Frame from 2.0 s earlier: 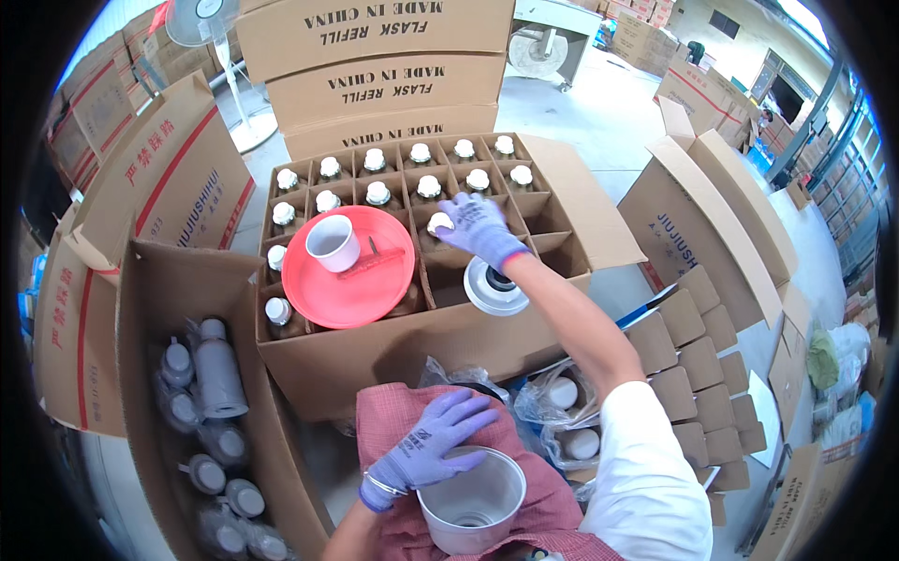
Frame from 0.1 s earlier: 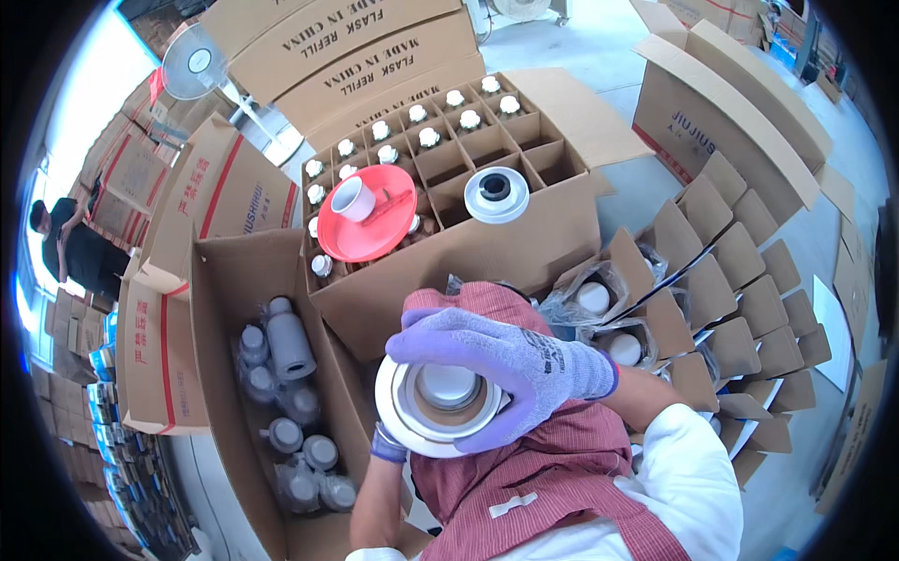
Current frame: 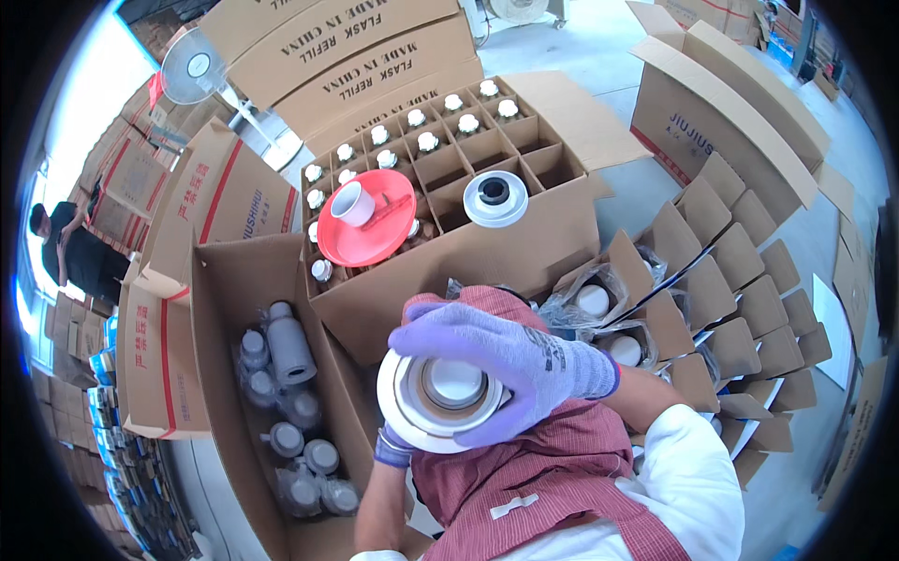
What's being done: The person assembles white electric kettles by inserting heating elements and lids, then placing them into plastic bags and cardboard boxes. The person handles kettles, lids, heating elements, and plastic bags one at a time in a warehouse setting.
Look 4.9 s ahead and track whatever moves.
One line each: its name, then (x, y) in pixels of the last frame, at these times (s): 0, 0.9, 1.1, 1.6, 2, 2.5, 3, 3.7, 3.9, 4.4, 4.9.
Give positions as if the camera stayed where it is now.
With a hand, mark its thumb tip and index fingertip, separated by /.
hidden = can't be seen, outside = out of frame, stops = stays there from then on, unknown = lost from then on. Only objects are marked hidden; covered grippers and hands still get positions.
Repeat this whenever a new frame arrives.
white kettle body with handle: (438, 401) (458, 385) (479, 414) (465, 420) (465, 420) (465, 420) (489, 430) (537, 453) (537, 450) (518, 385) (522, 369)
silver glass flask liner: (454, 381) (437, 369) (472, 404) (436, 417) (436, 417) (436, 417) hidden hidden hidden hidden hidden
round white base lid with black center: (494, 198) (494, 198) (494, 198) (431, 257) (414, 281) (458, 333) (473, 412) (617, 452) (595, 437) (576, 363) (581, 342)
left hand: (431, 401)/(427, 370) (438, 408)/(451, 360) (487, 433)/(482, 384) (401, 321)/(386, 276) (407, 316)/(408, 269) (479, 398)/(484, 361) (467, 472)/(490, 426) (497, 429)/(490, 399) (500, 428)/(506, 412) (452, 371)/(471, 361) (469, 384)/(479, 362)
right hand: (456, 437)/(399, 337) (543, 394)/(526, 362) (506, 242)/(497, 215) (465, 278)/(434, 234) (443, 290)/(433, 281) (449, 333)/(415, 312) (467, 380)/(445, 366) (603, 455)/(604, 430) (579, 432)/(569, 394) (554, 362)/(541, 305) (545, 322)/(534, 296)

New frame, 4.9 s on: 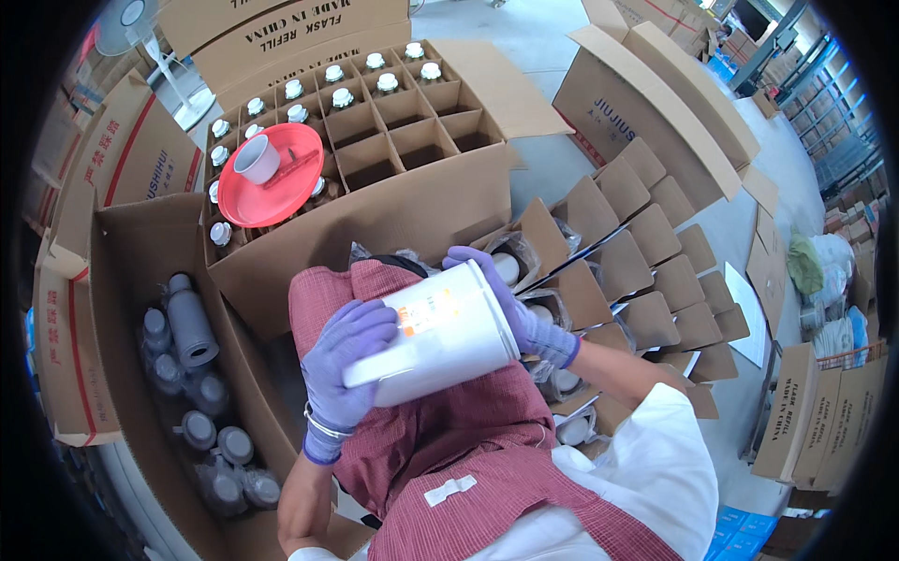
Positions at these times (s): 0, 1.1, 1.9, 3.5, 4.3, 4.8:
white kettle body with handle: (435, 337) (417, 414) (438, 397) (479, 380) (438, 396) (430, 356)
round white base lid with black center: (494, 309) (401, 404) (434, 353) (536, 354) (503, 379) (492, 316)
left hand: (380, 354)/(389, 329) (336, 365)/(346, 338) (395, 360)/(410, 322) (445, 400)/(448, 372) (393, 350)/(411, 350) (371, 323)/(393, 317)
right hand: (456, 287)/(444, 259) (432, 391)/(402, 353) (469, 328)/(445, 313) (526, 350)/(522, 312) (497, 406)/(460, 354) (489, 302)/(475, 256)

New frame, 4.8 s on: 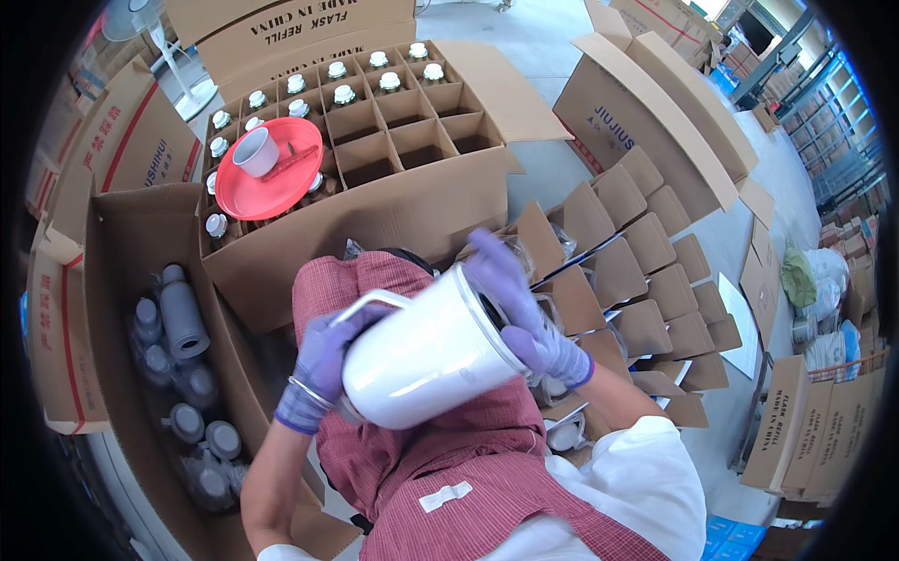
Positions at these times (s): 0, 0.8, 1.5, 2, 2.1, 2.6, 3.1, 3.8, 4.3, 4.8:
white kettle body with handle: (426, 353) (400, 325) (384, 306) (226, 260) (209, 254) (197, 208) (228, 217) (274, 318) (290, 313) (283, 301)
round white base lid with black center: (490, 316) (461, 286) (444, 263) (182, 205) (164, 210) (145, 192) (175, 199) (256, 276) (316, 273) (316, 263)
small white cup cap: (256, 153) (256, 153) (256, 153) (256, 153) (255, 151) (260, 213) (296, 235) hidden hidden hidden
red two-pronged wrench tool: (292, 160) (292, 160) (292, 160) (292, 160) (292, 160) (292, 160) (292, 160) (278, 149) (342, 261) (362, 187)
left hand: (368, 318)/(390, 314) (329, 299)/(351, 296) (303, 278)/(326, 277) (203, 319)/(208, 289) (192, 315)/(199, 281) (190, 258)/(199, 227) (225, 272)/(239, 237) (230, 325)/(240, 316) (229, 301)/(244, 293) (208, 302)/(222, 293)
right hand: (487, 301)/(475, 255) (438, 282)/(434, 209) (449, 335)/(387, 219) (295, 167)/(295, 141) (279, 169)/(271, 134) (290, 246)/(268, 195) (304, 253)/(305, 185) (275, 169)/(280, 161) (342, 261)/(313, 256) (323, 185)/(328, 196)

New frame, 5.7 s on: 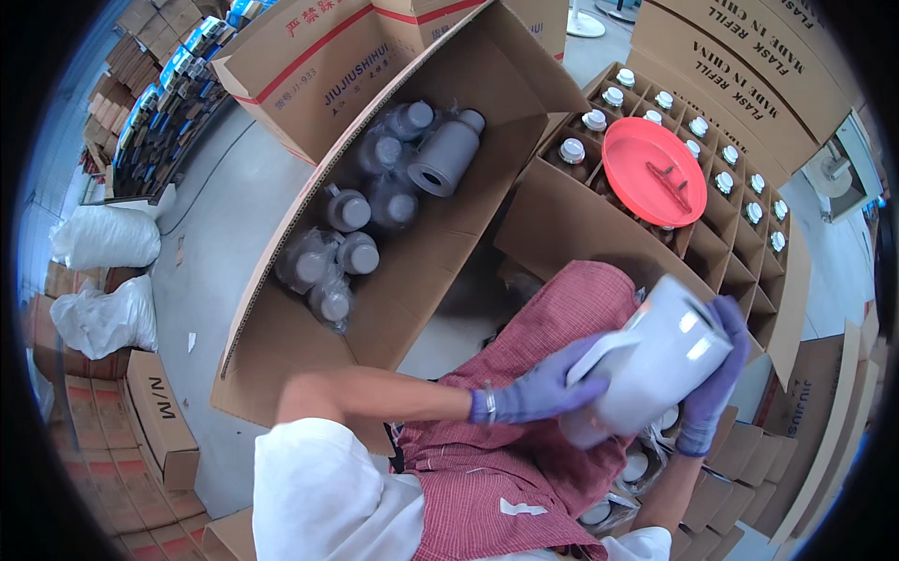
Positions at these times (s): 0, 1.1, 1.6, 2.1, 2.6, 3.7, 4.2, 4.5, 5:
white kettle body with handle: (650, 358) (583, 411) (583, 411) (583, 411) (583, 411) outside outside outside outside
round white base lid with black center: (695, 309) (619, 382) (619, 382) (619, 382) (619, 382) hidden hidden hidden hidden
small white cup cap: (583, 425) (523, 456) (523, 456) (523, 456) hidden outside outside outside hidden
clear plastic bag: hidden (650, 244) (727, 279) (689, 314) (601, 397) outside outside outside outside
left hand: (607, 372)/(616, 339) (595, 141)/(634, 140) (703, 266)/(707, 258) (594, 288)/(590, 295) (520, 376)/(518, 383) (606, 546)/(623, 549) (628, 453)/(643, 458) (623, 414)/(633, 415) (569, 349)/(578, 346)
right hand: (732, 336)/(721, 309) (742, 222)/(728, 196) (758, 325)/(792, 327) (672, 355)/(681, 349) (552, 487)/(573, 466) outside outside outside outside

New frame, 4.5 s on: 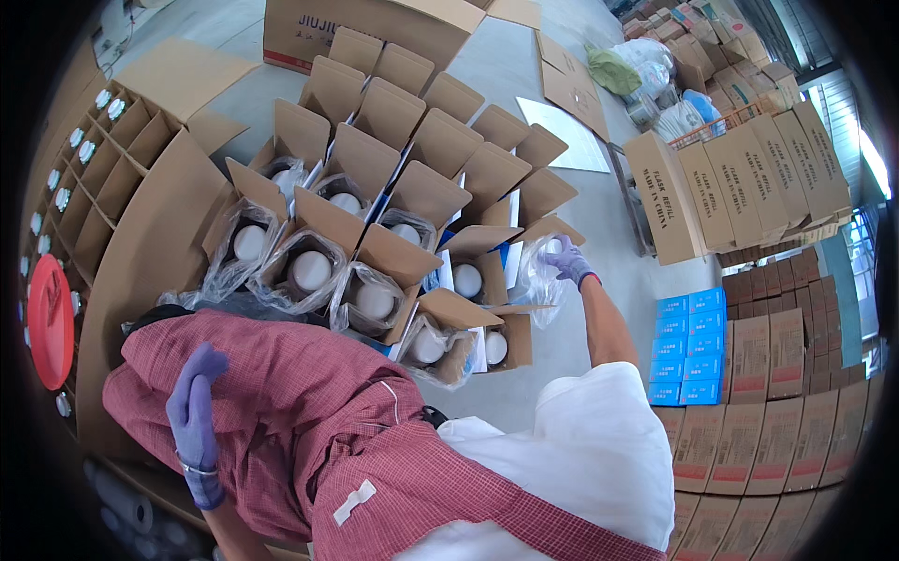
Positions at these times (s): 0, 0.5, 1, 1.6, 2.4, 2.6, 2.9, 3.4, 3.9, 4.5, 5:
white kettle body with handle: (534, 272) (504, 267) hidden hidden hidden hidden hidden hidden hidden hidden hidden
clear plastic bag: (534, 280) (507, 269) hidden hidden hidden hidden hidden hidden hidden hidden hidden
white kettle body with handle: outside outside outside outside hidden (71, 395) (119, 424) (208, 446) (216, 430) (223, 419) (220, 422)
small white cup cap: outside outside outside outside hidden (155, 483) (51, 355) (37, 288) stops
round white base lid with black center: hidden hidden hidden hidden hidden hidden (76, 395) (155, 440) (127, 427) (158, 406) (154, 417)
left hand: (198, 375)/(205, 349) (164, 452)/(165, 430) outside/(215, 559) outside unknown
right hand: (538, 257)/(557, 236) (515, 252)/(513, 254) (540, 253)/(538, 242) (519, 123)/(525, 117) (76, 419)/(59, 359) (50, 329)/(46, 302) (138, 399)/(106, 375) (215, 457)/(191, 462) (141, 421)/(105, 390) unknown

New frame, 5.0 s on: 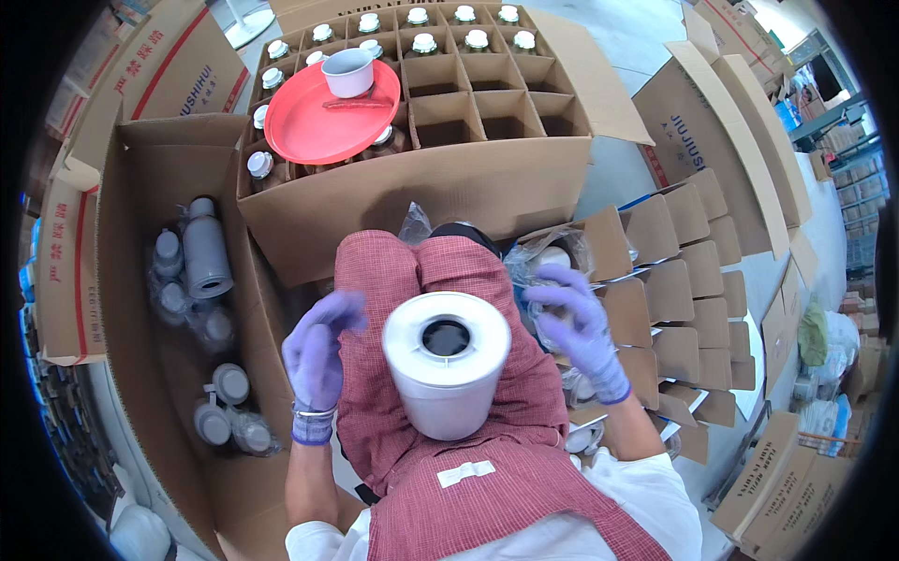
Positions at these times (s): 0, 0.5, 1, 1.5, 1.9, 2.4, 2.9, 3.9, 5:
white kettle body with handle: (448, 376) (448, 376) (448, 376) (448, 376) (448, 376) (448, 376) (448, 376) (389, 341) (441, 365)
round white base lid with black center: (445, 338) (445, 338) (413, 189) (501, 128) stops
silver glass flask liner: (524, 41) (524, 41) (524, 41) (524, 41) (526, 49) (549, 13) (403, 179) (427, 331) (441, 347)
left hand: (351, 332)/(362, 296) (354, 357)/(357, 293) (382, 226)/(410, 197) (460, 247)/(473, 203) (457, 249)/(463, 213) (445, 223)/(446, 186) (379, 215)/(334, 96) (400, 352)/(391, 290) (446, 338)/(441, 297)
right hand: (531, 334)/(525, 301) (530, 304)/(536, 260) (425, 244)/(420, 170) (488, 129)/(504, 110) (520, 40)/(534, 31) (598, 24)/(595, 20) (475, 216)/(452, 215) (450, 419)/(405, 288) (509, 137)/(491, 113)

